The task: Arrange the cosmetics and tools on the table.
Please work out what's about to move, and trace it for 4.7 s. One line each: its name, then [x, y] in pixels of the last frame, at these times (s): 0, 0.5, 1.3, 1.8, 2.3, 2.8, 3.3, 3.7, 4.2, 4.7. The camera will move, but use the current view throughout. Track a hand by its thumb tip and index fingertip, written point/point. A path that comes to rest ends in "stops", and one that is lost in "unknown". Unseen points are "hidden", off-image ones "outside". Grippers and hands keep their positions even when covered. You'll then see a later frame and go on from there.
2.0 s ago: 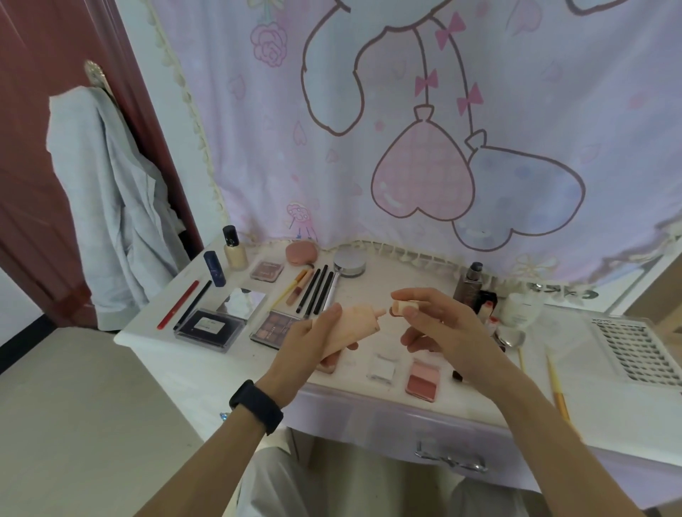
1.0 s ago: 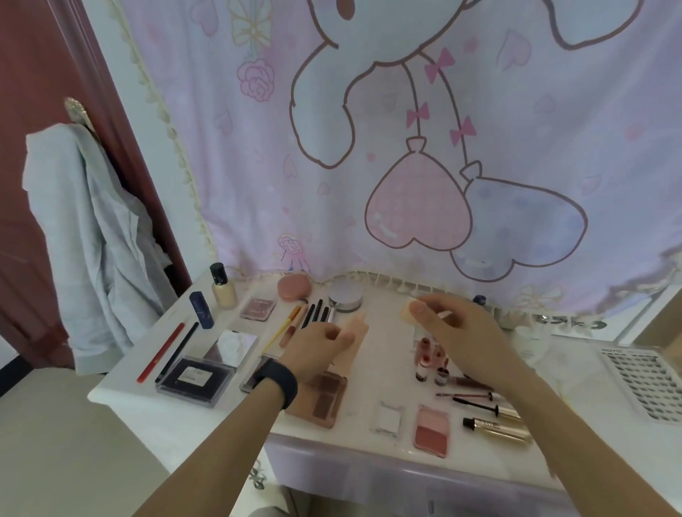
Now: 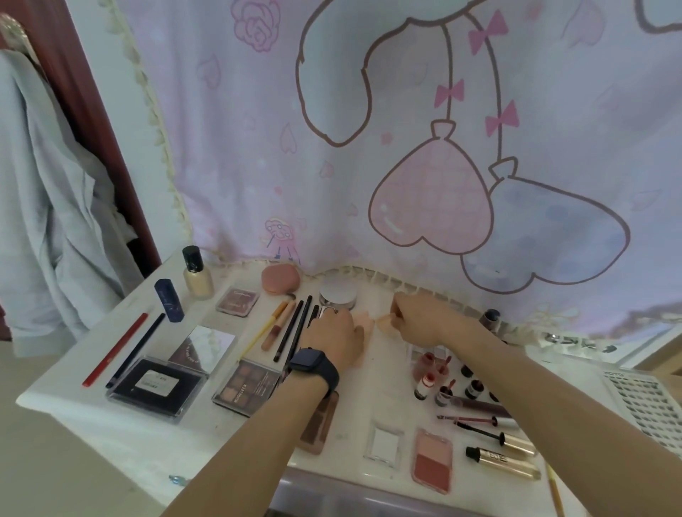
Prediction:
round loose powder jar: [338, 295] [338, 295] [338, 295] [334, 297] [359, 340] [400, 435] [374, 434] [379, 442] stops
round white jar lid: [338, 288] [338, 288] [338, 288] [336, 290] [368, 336] [408, 430] [387, 430] [395, 443] [387, 439] [392, 441]
left hand: [358, 321]/[342, 322] [364, 320]/[347, 319] [328, 313]/[320, 307] [296, 327]/[292, 301] [347, 320]/[362, 331] [401, 406]/[412, 425] [358, 385]/[397, 446] [364, 382]/[390, 466] [361, 383]/[391, 452] [360, 380]/[394, 460]
right hand: [395, 316]/[396, 314] [396, 332]/[393, 307] [367, 291]/[370, 274] [330, 301]/[339, 286] [360, 363]/[363, 304] [417, 432]/[395, 413] [386, 468]/[384, 374] [376, 495]/[378, 374] [376, 496]/[374, 383] [382, 497]/[378, 399]

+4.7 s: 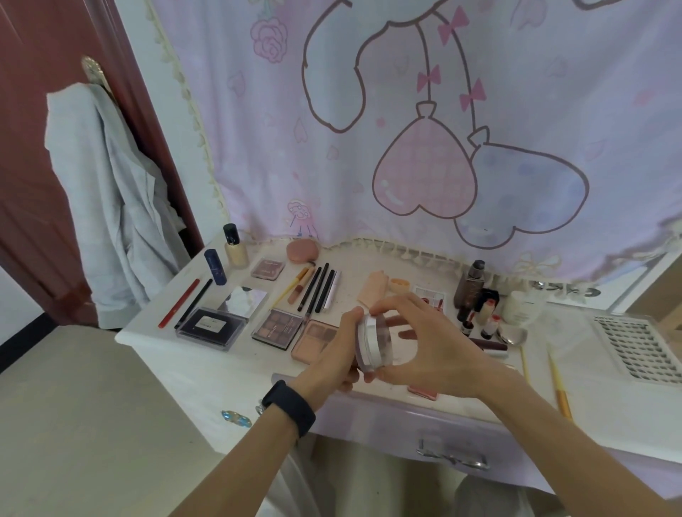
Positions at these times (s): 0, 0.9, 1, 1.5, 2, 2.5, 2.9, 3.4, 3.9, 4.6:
round loose powder jar: [369, 343] [357, 331] [356, 329] [336, 304] [336, 282] [344, 240] [350, 250] [347, 250] stops
round white jar lid: [380, 341] [392, 328] [396, 326] [399, 314] [402, 278] [382, 241] [374, 247] [374, 253] [379, 257] [379, 257]
left hand: [357, 302]/[384, 360] [340, 297]/[371, 345] [336, 297]/[370, 339] [324, 289]/[360, 298] [344, 299]/[342, 267] [357, 258]/[343, 231] [356, 264]/[349, 242] [349, 259]/[342, 233] [310, 253]/[301, 236] [307, 255]/[297, 237]
right hand: [372, 376]/[369, 312] [389, 358]/[394, 299] [390, 360]/[399, 298] [392, 349]/[395, 284] [381, 300]/[399, 249] [370, 257]/[388, 225] [368, 260]/[385, 232] [374, 259]/[385, 241] [357, 297]/[340, 291] [362, 326]/[345, 313]

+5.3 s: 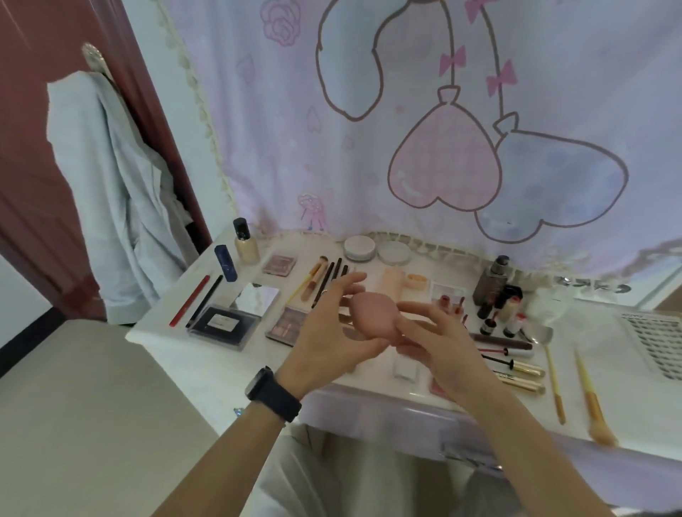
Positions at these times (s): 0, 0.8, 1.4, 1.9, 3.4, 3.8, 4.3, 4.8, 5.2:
pink mirrored powder compact: [375, 317] [392, 344] [389, 343] [392, 343] [343, 348] [181, 433] [224, 516] outside outside
left hand: [389, 341]/[367, 277] [397, 339]/[386, 318] [383, 318]/[402, 338] [389, 326]/[402, 346] [312, 355]/[349, 361] [132, 466]/[190, 435] outside outside outside
right hand: [396, 319]/[394, 307] [405, 370]/[398, 332] [395, 375]/[393, 318] [403, 358]/[389, 301] [373, 288]/[359, 304] [247, 415]/[236, 434] outside/[332, 515] outside [329, 516]/outside

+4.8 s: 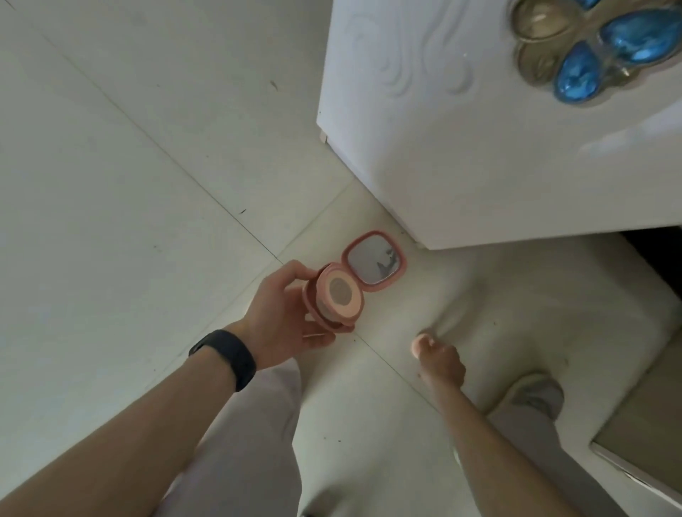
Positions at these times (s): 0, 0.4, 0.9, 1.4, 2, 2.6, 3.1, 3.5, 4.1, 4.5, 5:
pink mirrored powder compact: [347, 285] [337, 268] hidden hidden hidden hidden hidden hidden hidden hidden hidden
left hand: [320, 277]/[346, 299] [305, 265]/[333, 284] unknown
right hand: [425, 336]/[426, 358] [431, 323]/[424, 336] unknown

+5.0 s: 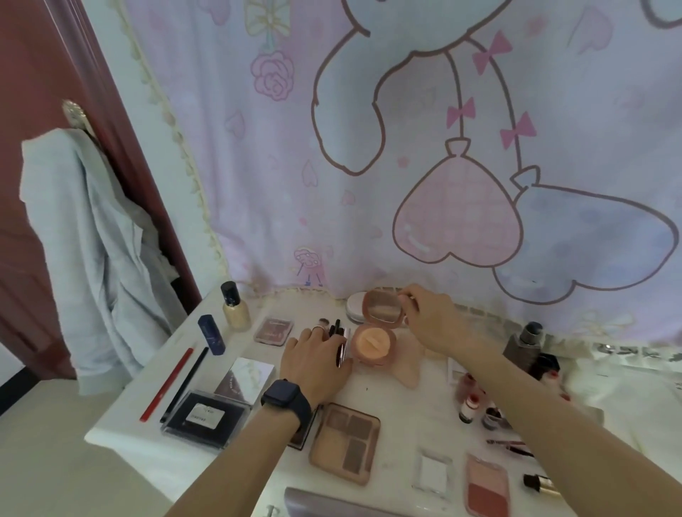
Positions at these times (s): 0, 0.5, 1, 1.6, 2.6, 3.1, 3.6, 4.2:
peach four-pan contour palette: [345, 442] [345, 442] [345, 442] [344, 445] [380, 510] [407, 507] [364, 493] [391, 489]
bunch of black makeup pencils: [337, 336] [328, 335] [326, 339] [325, 357] stops
left hand: [350, 353]/[344, 339] [340, 348]/[334, 342] [331, 354]/[332, 344] [289, 442]/[292, 425] outside/[370, 464] outside/[390, 458] [343, 460]/[366, 470] [378, 482]/[372, 464]
right hand: [403, 294]/[400, 302] [393, 305]/[388, 312] [392, 314]/[389, 306] [330, 485]/[351, 415] outside outside/[400, 491] outside/[390, 510] outside/[388, 476]

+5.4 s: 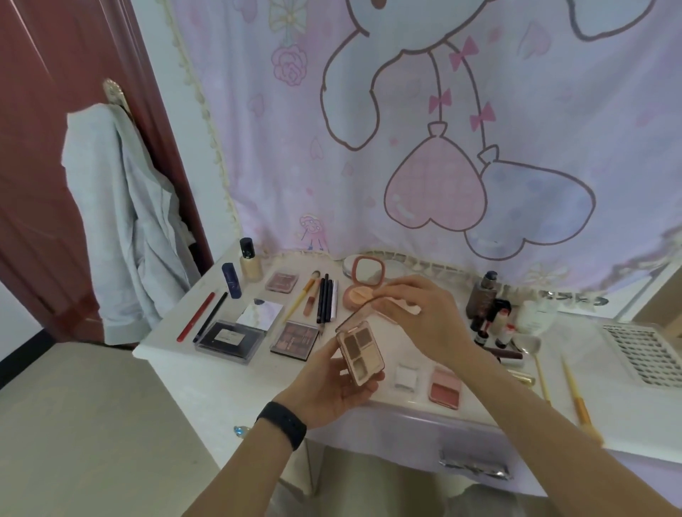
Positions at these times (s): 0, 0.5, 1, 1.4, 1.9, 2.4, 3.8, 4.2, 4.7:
peach four-pan contour palette: [361, 350] [355, 343] [358, 346] [358, 348] [365, 353] [370, 363] stops
nine-pan eyeshadow palette: [295, 340] [295, 340] [295, 340] [295, 340] [295, 340] [295, 340] [373, 378] [381, 369] [376, 371]
left hand: [353, 330]/[377, 363] [344, 343]/[347, 365] [392, 368]/[350, 335] [376, 366]/[339, 327] [382, 367]/[339, 333] [307, 356]/[287, 333] [361, 391]/[365, 376] [373, 387]/[378, 368] [346, 328]/[357, 330]
right hand: [374, 304]/[371, 298] [374, 285]/[374, 288] [373, 287]/[371, 291] [386, 299]/[374, 292] [390, 316]/[385, 291] [365, 398]/[360, 373] [378, 388]/[379, 358] [388, 387]/[374, 360] [392, 393]/[383, 350]

